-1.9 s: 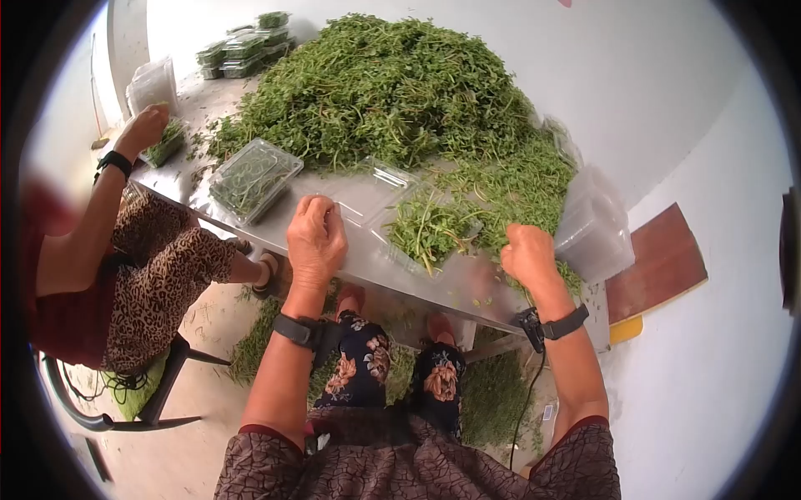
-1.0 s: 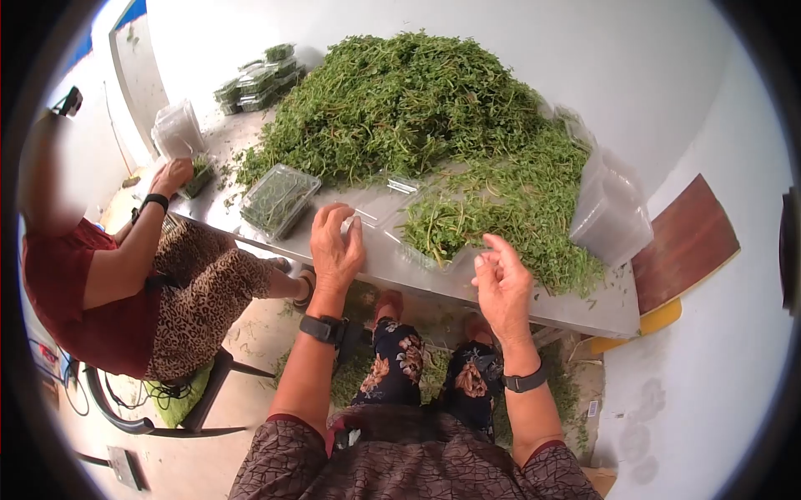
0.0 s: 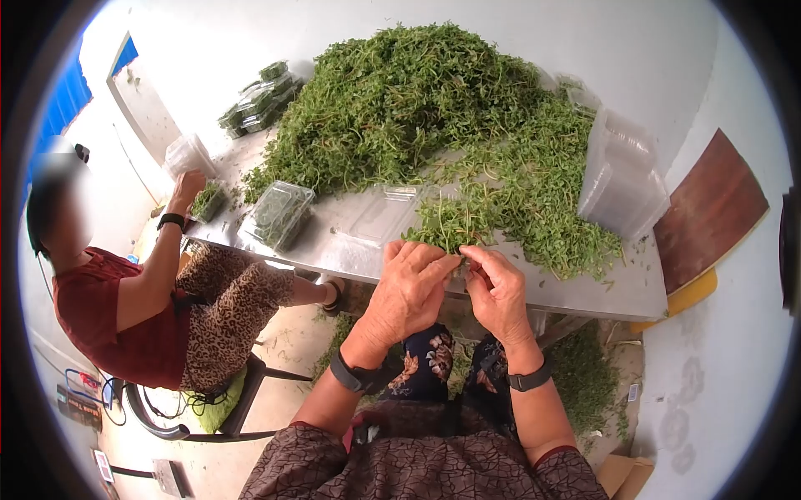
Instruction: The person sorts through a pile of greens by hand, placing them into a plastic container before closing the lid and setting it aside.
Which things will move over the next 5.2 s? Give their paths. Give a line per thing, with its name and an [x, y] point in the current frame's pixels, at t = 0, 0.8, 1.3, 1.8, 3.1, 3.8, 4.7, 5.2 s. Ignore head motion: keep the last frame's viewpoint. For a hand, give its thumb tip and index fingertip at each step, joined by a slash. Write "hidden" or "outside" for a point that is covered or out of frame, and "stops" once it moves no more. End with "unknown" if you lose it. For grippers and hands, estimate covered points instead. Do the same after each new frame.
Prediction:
left hand: [436, 280]/[457, 261] [465, 246]/[456, 244] [490, 243]/[485, 223] [480, 248]/[464, 255] [426, 229]/[435, 212] [426, 286]/[419, 250] [442, 270]/[444, 248] [437, 240]/[440, 229]
right hand: [472, 272]/[465, 246] [470, 279]/[459, 258] [469, 277]/[462, 262] [468, 281]/[463, 270] [467, 278]/[456, 257] stops

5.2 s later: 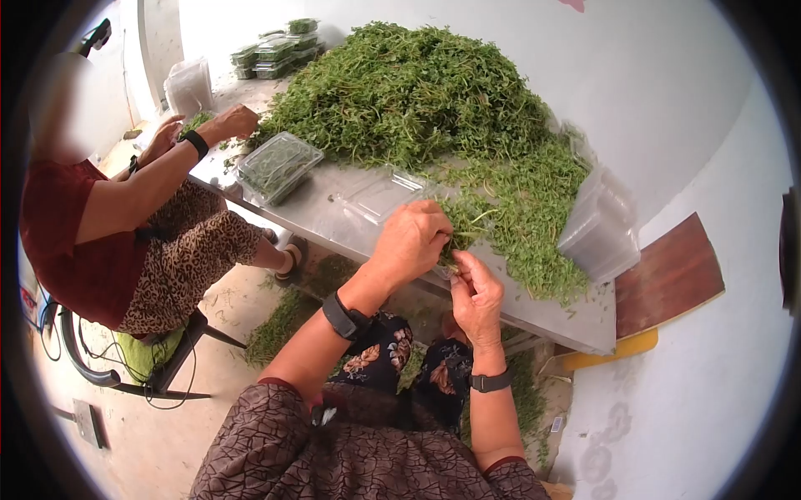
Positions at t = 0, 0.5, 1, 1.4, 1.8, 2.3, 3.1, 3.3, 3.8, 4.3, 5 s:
left hand: [440, 235]/[445, 226] [437, 222]/[441, 212] [439, 239]/[446, 230] [442, 237]/[446, 232] [404, 234]/[422, 221] [425, 358]/[427, 354] unknown
right hand: [456, 278]/[455, 254] [485, 269]/[487, 248] [458, 245]/[456, 229] [463, 234]/[464, 240] [547, 263]/[538, 260] [541, 319]/[540, 287] [537, 155]/[548, 139] [537, 161]/[546, 149] [525, 164]/[529, 163] [491, 131]/[509, 124] [526, 168]/[520, 162]

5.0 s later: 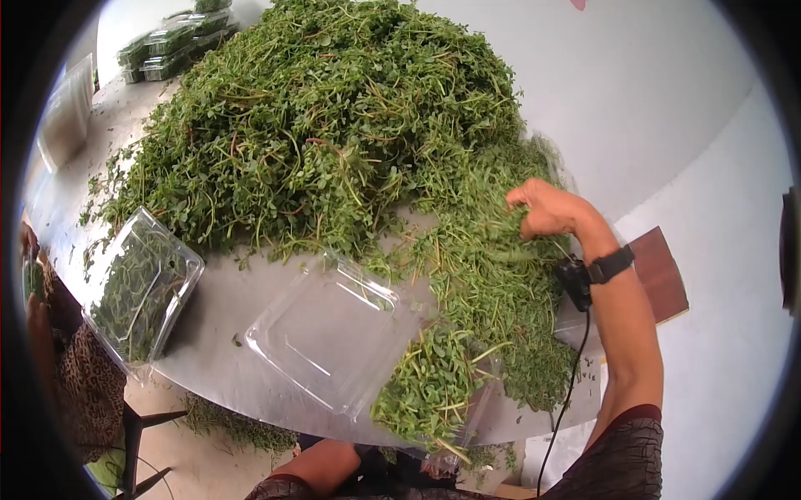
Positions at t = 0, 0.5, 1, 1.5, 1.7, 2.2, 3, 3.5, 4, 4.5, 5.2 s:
small bunch of leafy green sprigs: hidden hidden [464, 171] [546, 225] [567, 260] [572, 340] [532, 443] [496, 473] [497, 488] [482, 496] outside
right hand: [522, 228]/[513, 216] [453, 172]/[476, 119] [482, 179]/[473, 163] [545, 239]/[549, 219] [556, 264]/[552, 244] [568, 335]/[565, 314] [521, 446]/[528, 439] outside/[502, 491] [494, 499]/[505, 495] outside/[513, 497] outside

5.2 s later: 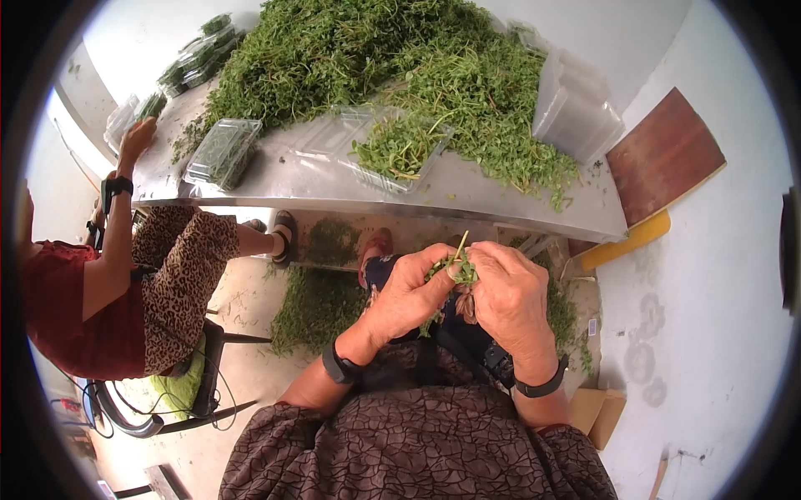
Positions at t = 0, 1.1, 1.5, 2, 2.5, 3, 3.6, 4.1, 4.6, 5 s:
small bunch of leafy green sprigs: [456, 270] [461, 286] [460, 292] [449, 301] [444, 260] [412, 111] hidden hidden hidden hidden
left hand: [459, 267]/[467, 267] [460, 286]/[465, 285] [462, 279]/[465, 287] [455, 288]/[450, 290] [444, 244]/[446, 247] [414, 86]/[402, 81] [420, 145]/[410, 125] [404, 133]/[401, 106] [427, 156]/[421, 129] [418, 156]/[415, 125]
right hand: [477, 272]/[474, 253] [480, 273]/[470, 254] [478, 276]/[476, 269] [471, 290]/[469, 283] [481, 263]/[480, 263] [449, 290]/[452, 293] [453, 285]/[452, 288] [462, 279]/[456, 274] [458, 129]/[446, 111] [452, 121]/[450, 120]

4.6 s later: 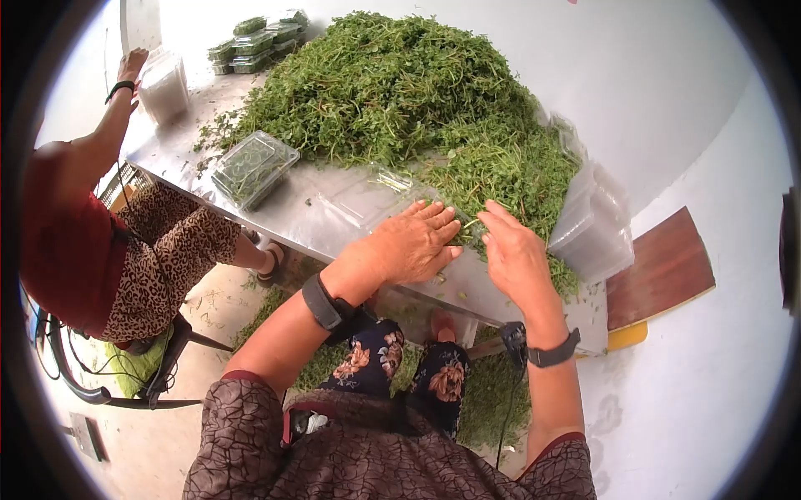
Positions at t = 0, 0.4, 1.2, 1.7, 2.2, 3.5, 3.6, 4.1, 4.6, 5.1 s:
left hand: [454, 253]/[454, 221] [448, 253]/[451, 219] [445, 261]/[450, 236] [446, 253]/[446, 236] [395, 242]/[405, 219] [366, 279]/[376, 244] [383, 287]/[395, 250] [425, 297]/[431, 271] [405, 352]/[401, 345] [400, 344]/[394, 339]
right hand: [491, 236]/[486, 216] [486, 224]/[484, 222] [473, 236]/[474, 235] [483, 218]/[489, 223] [453, 293]/[458, 273] [463, 263]/[469, 243] [462, 276]/[467, 253] [456, 284]/[459, 259] [491, 240]/[500, 237] [529, 223]/[528, 222]

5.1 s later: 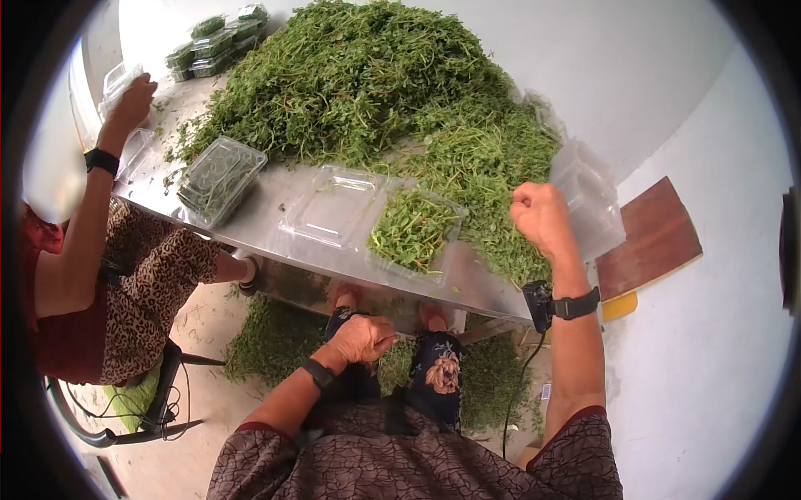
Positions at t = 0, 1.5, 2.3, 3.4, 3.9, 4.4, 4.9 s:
right hand: [517, 207]/[516, 207] [410, 239]/[397, 215] [396, 233]/[390, 208] [419, 241]/[412, 217] [451, 217]/[447, 193] [501, 219]/[502, 210] [511, 206]/[513, 201]

